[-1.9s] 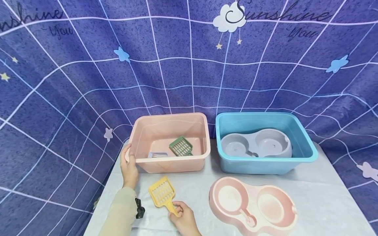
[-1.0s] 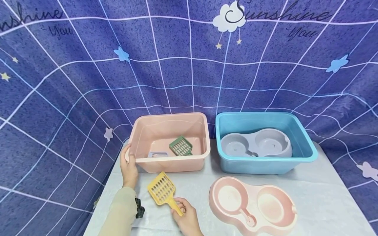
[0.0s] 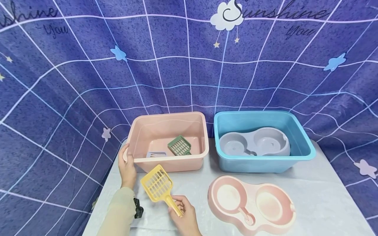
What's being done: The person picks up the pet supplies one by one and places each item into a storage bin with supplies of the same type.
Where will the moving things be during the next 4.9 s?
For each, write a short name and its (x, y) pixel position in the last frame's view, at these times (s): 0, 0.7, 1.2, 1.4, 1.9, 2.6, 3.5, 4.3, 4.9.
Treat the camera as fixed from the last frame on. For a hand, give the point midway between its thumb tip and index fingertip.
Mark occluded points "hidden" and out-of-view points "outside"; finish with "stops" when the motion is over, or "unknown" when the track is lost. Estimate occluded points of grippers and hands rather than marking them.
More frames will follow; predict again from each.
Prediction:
yellow litter scoop: (160, 187) (159, 182) (161, 177) (162, 175) (162, 168) (162, 157) (164, 142) (164, 138) (163, 137)
right hand: (165, 203) (165, 200) (167, 195) (167, 193) (168, 185) (170, 173) (172, 158) (171, 153) (170, 150)

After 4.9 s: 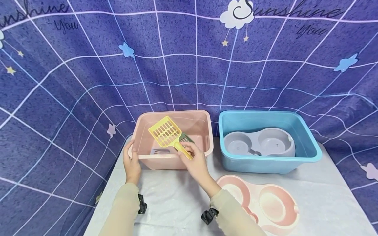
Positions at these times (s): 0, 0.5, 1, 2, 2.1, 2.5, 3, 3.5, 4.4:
yellow litter scoop: (169, 135) (169, 133) (169, 132) (174, 130) (174, 130) (176, 130) (175, 136) (174, 139) (185, 148)
right hand: (175, 148) (175, 144) (176, 142) (180, 136) (180, 136) (182, 137) (181, 139) (181, 140) (186, 136)

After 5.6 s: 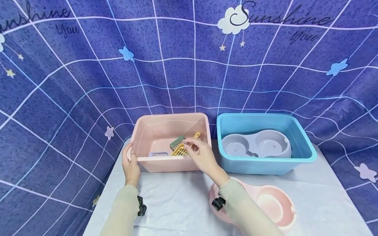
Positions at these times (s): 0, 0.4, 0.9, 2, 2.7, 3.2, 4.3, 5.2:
right hand: (180, 144) (183, 148) (188, 152) (202, 156) (215, 157) (227, 155) (244, 156) (257, 156)

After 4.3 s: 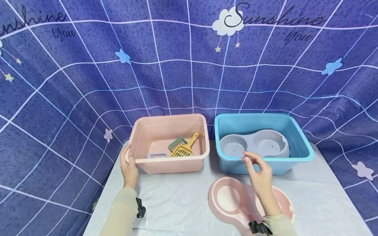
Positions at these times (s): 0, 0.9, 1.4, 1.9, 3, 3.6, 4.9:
right hand: (241, 156) (254, 156) (262, 156) (270, 157) (288, 156) (297, 157) (309, 153)

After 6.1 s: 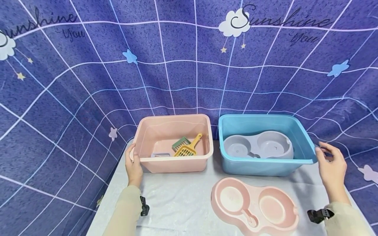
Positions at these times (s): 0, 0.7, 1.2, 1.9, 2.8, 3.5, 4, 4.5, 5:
left hand: (131, 148) (131, 148) (131, 148) (132, 147) (126, 151) (124, 158) (121, 161) (124, 164) (137, 168)
right hand: (315, 145) (310, 144) (307, 145) (309, 145) stops

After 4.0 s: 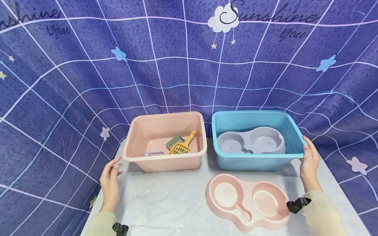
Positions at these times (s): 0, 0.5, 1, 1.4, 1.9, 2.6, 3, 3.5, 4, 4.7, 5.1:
left hand: (113, 161) (116, 164) (129, 168) (141, 172) (153, 175) (170, 175) (180, 177) (191, 179) (196, 180) (204, 186) (207, 186)

